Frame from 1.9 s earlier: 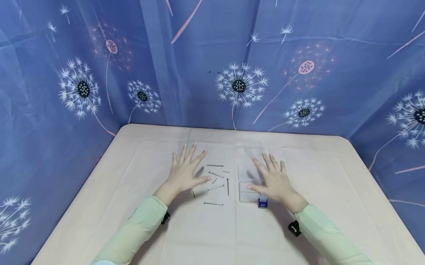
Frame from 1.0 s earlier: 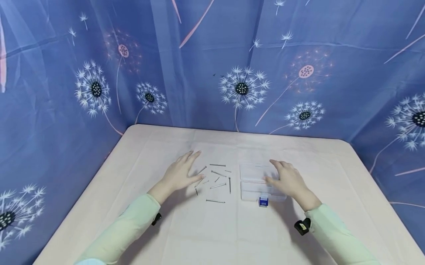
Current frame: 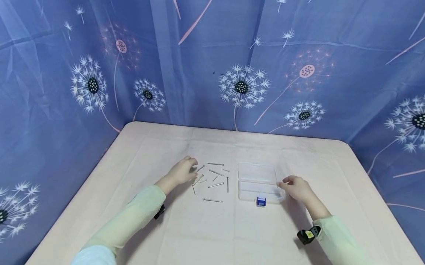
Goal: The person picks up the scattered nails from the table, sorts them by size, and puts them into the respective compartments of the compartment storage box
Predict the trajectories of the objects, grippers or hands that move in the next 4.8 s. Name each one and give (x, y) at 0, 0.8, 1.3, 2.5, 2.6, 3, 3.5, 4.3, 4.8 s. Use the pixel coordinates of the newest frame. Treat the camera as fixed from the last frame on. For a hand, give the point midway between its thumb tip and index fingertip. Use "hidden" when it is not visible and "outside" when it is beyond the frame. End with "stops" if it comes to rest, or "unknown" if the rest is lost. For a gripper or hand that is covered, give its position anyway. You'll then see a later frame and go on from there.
long silver nail: (201, 169) (200, 168) (201, 169) (199, 163) (199, 162) (202, 161) (216, 161) (240, 172) (251, 177)
left hand: (200, 169) (198, 171) (196, 171) (197, 169) (199, 168) (203, 167) (215, 166) (238, 175) (248, 178)

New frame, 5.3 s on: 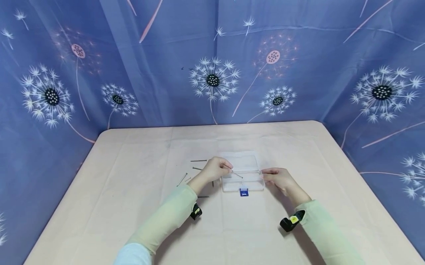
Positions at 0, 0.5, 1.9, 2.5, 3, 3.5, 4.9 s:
long silver nail: (202, 197) (202, 197) (202, 197) (202, 197) (199, 197) (199, 199) (202, 181)
left hand: (234, 170) (236, 169) (207, 184) (197, 197) (194, 199) (194, 198) (199, 183)

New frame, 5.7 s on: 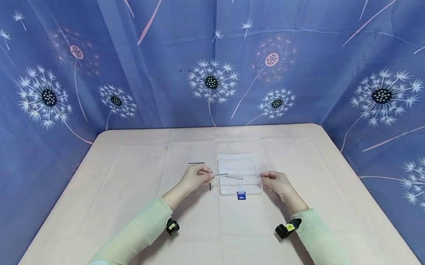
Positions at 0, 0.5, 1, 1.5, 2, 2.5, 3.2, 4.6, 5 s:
long silver nail: (220, 174) (230, 174) (235, 177) stops
left hand: (214, 175) (225, 173) (232, 175) (231, 177) (223, 173) (211, 175) (200, 183) (199, 182) (199, 180)

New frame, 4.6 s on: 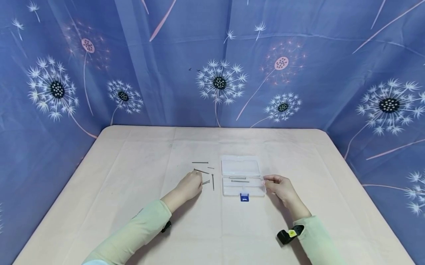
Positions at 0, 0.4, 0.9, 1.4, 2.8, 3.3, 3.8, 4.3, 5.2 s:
long silver nail: (205, 183) (206, 176) (209, 176) (216, 176) (242, 173) (247, 174) (248, 178) (244, 181) (244, 181)
left hand: (203, 182) (204, 180) (208, 179) (216, 180) (240, 176) (245, 175) (246, 176) (236, 175) (218, 175)

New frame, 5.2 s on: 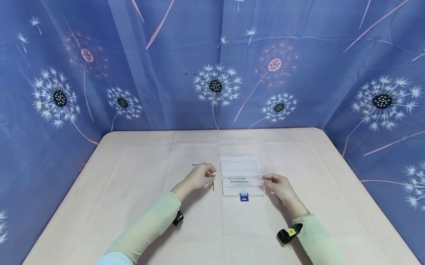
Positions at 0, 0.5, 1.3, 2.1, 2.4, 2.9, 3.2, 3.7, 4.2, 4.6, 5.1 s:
long silver nail: (213, 185) (214, 184) (217, 187) (217, 177) (221, 173) (230, 175) (237, 175) (245, 175) (245, 177) (245, 178) (244, 180)
left hand: (217, 176) (215, 179) (214, 182) (214, 171) (215, 170) (225, 174) (232, 173) (241, 174) (244, 175) (243, 175) (231, 171)

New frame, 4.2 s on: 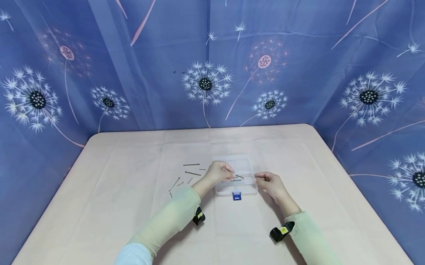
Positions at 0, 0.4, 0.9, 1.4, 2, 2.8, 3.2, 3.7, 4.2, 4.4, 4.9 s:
long silver nail: (175, 184) (175, 184) (175, 184) (175, 184) (175, 184) (175, 184) (175, 182) (175, 181) (176, 178) (176, 178) (180, 176)
left hand: (237, 174) (235, 174) (223, 171) (206, 174) (186, 179) (176, 185) (174, 185) (176, 186) (176, 186) (176, 185) (180, 181)

